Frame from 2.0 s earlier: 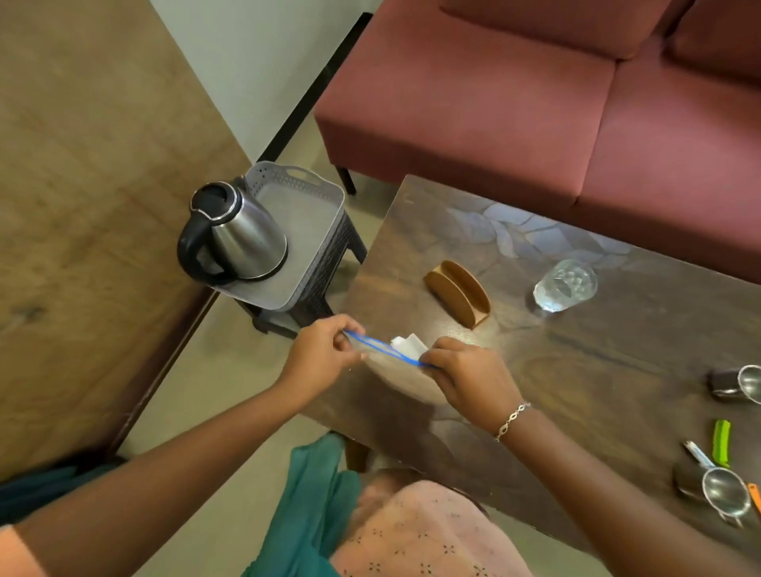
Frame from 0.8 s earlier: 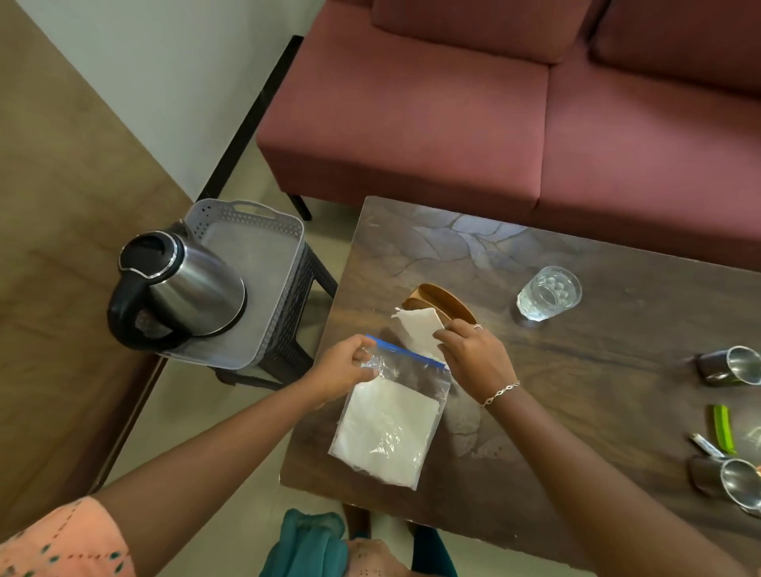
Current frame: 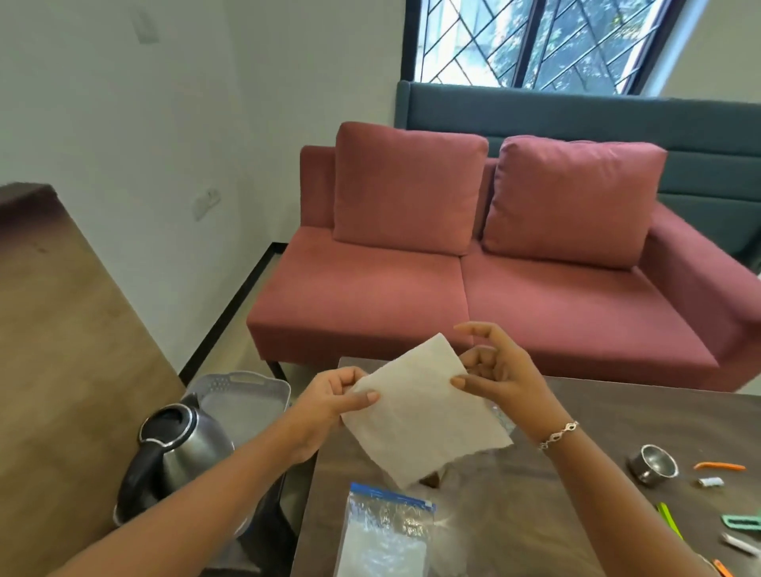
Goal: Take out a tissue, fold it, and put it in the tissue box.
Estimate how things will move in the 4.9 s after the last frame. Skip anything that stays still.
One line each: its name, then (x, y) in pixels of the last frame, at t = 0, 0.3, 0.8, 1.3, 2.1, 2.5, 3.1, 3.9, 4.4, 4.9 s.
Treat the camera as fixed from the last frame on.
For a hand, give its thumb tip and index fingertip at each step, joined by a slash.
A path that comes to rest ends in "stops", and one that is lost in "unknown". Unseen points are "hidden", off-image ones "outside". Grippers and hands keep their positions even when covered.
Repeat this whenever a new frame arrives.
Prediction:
white paper tissue: (422, 410) (400, 424) (400, 427) (416, 420) (433, 393) (419, 374) (448, 395) (408, 428) (401, 438) (407, 443)
brown wooden tissue holder: (433, 478) (433, 478) (433, 478) (433, 478) (433, 478) (433, 478) (433, 478) (433, 478) (418, 388) (425, 404)
left hand: (383, 401)/(377, 395) (375, 380)/(378, 373) (353, 380)/(353, 379) (370, 415)/(377, 393) (388, 361)/(406, 359) (377, 366)/(387, 356) (389, 420)/(382, 396) (388, 469)/(404, 433) (393, 474)/(407, 438) (395, 481)/(407, 441)
right hand: (447, 381)/(453, 335) (456, 424)/(446, 381) (465, 422)/(464, 393) (471, 415)/(468, 396) (491, 392)/(448, 402) (490, 405)/(412, 397) (462, 392)/(458, 389) (429, 428)/(422, 423) (412, 441)/(416, 440) (415, 462)/(422, 424)

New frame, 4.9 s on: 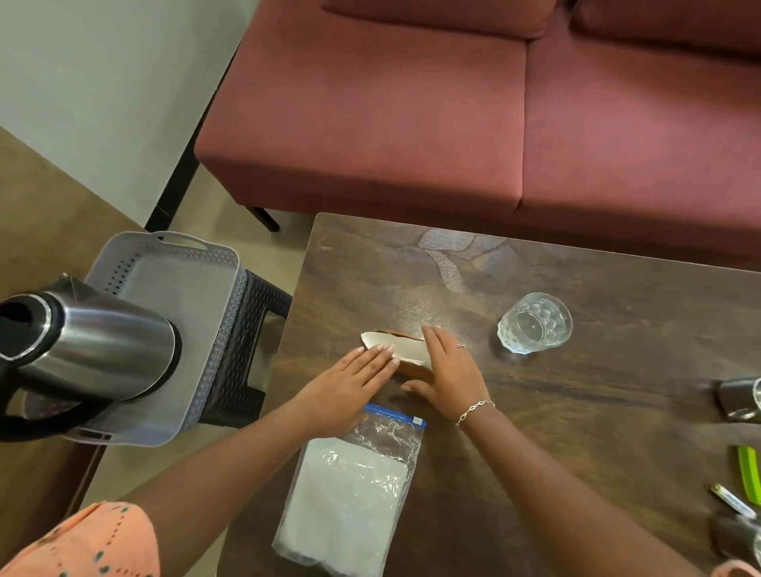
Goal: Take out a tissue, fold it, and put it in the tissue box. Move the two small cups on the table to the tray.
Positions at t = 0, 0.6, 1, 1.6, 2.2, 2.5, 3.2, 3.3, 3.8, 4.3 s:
white paper tissue: (398, 347) (411, 322) (413, 291) (438, 292) stops
brown wooden tissue holder: (407, 363) (421, 331) (417, 303) (428, 310) stops
small steel cup: (740, 538) (740, 538) (740, 538) (740, 538) (740, 538) (740, 538) (740, 538) (745, 543) (752, 542) outside
left hand: (373, 401)/(394, 353) (387, 388)/(406, 332) (387, 387)/(405, 327) (399, 425)/(415, 350) outside/(569, 486) outside/(721, 575) outside outside/(751, 461) (756, 429)/(728, 407) (749, 417)/outside
right hand: (404, 382)/(421, 328) (438, 327)/(432, 302) (435, 302)/(433, 276) (470, 361)/(479, 313) (664, 569)/(695, 502) outside outside outside outside outside

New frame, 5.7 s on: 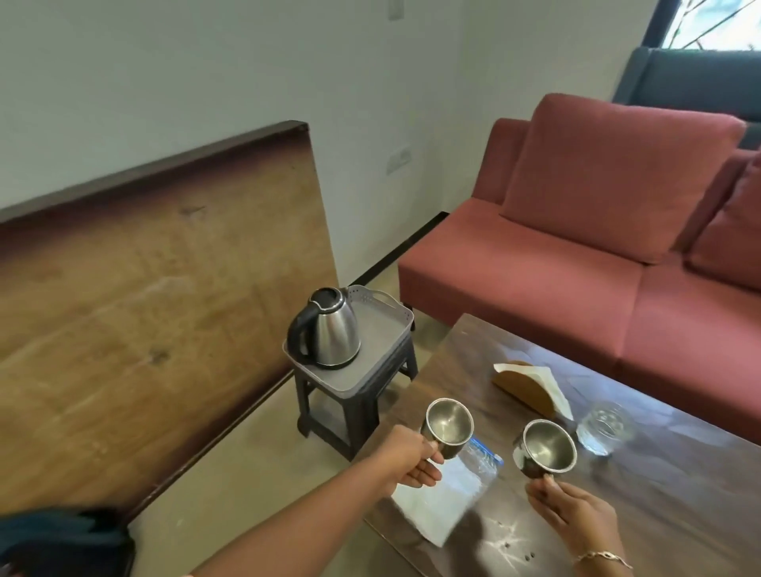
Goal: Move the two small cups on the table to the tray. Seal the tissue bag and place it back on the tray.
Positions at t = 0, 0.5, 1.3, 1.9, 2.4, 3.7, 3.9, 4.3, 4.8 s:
small steel cup: (546, 449) (451, 378) (409, 313) (379, 333) (392, 300) (375, 312) stops
small steel cup: (447, 426) (397, 362) (369, 278) (345, 349) (364, 288) (356, 300) stops
left hand: (432, 438)/(440, 460) (384, 373)/(388, 384) (362, 291)/(362, 295) (335, 362)/(333, 363) (355, 299)/(351, 300) (350, 310)/(353, 314) (351, 311)/(353, 312) (339, 292)/(341, 297) (370, 298)/(378, 301)
right hand: (539, 481)/(533, 486) (443, 399)/(439, 400) (401, 326)/(396, 323) (371, 342)/(369, 346) (385, 318)/(380, 313) (360, 322)/(361, 319) (359, 321)/(361, 317) (372, 313)/(374, 312) (405, 346)/(410, 346)

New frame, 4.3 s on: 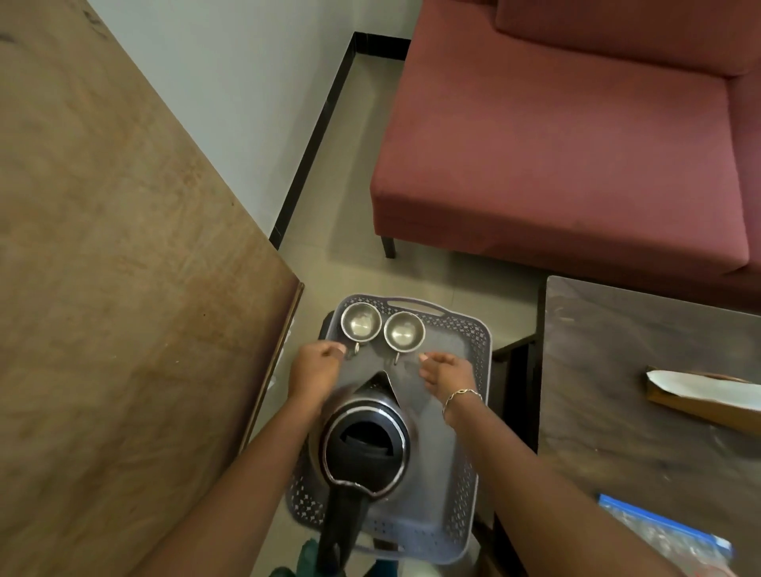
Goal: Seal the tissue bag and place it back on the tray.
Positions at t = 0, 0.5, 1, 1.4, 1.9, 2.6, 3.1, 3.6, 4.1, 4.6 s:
clear zip bag of tissues: (666, 537) (666, 537) (666, 537) (666, 537) outside outside outside outside outside outside
left hand: (340, 344)/(344, 346) (549, 500)/(544, 467) outside/(612, 565) outside/(615, 566) outside/(654, 574) outside unknown
right hand: (421, 358)/(424, 356) (575, 474)/(572, 456) outside outside outside outside outside unknown

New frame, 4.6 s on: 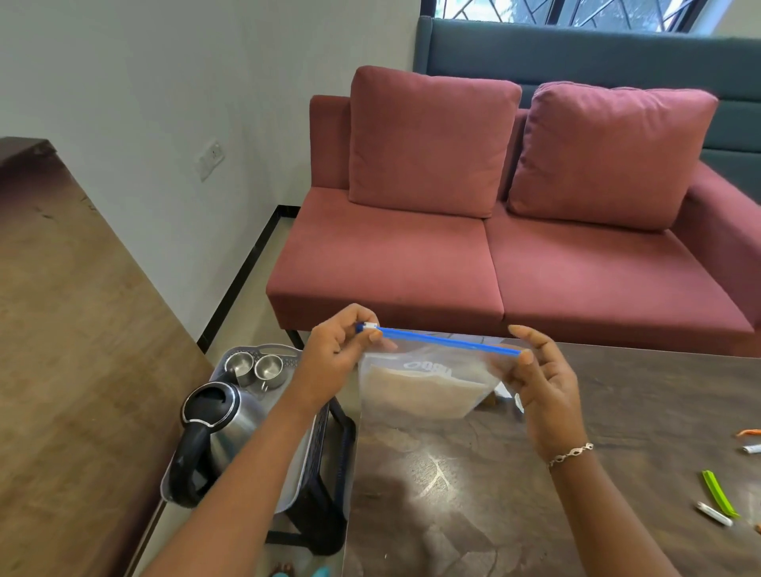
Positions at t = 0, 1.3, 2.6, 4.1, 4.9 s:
clear zip bag of tissues: (430, 378) (430, 386) (404, 382) (249, 369) (255, 405)
left hand: (382, 327)/(377, 334) (400, 365)/(396, 327) (406, 395)/(401, 343) (218, 348)/(219, 339) (218, 382)/(226, 371)
right hand: (507, 357)/(498, 343) (466, 360)/(474, 338) (427, 399)/(421, 382) (251, 353)/(245, 337) (257, 396)/(244, 369)

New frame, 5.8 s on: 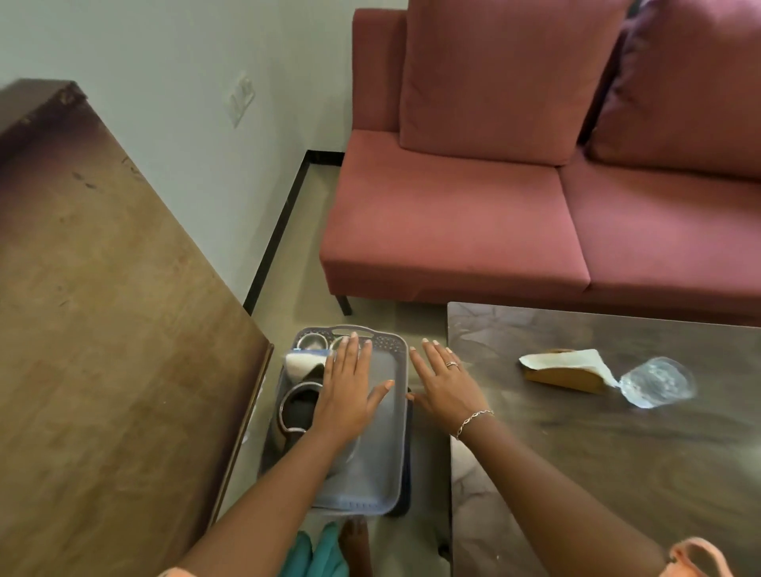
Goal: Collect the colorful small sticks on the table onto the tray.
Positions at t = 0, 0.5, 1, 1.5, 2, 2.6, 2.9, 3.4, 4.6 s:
left hand: (395, 383)/(367, 339) (645, 550)/(595, 465) outside outside outside outside outside outside outside
right hand: (414, 416)/(421, 366) outside/(661, 515) outside outside outside outside outside outside outside

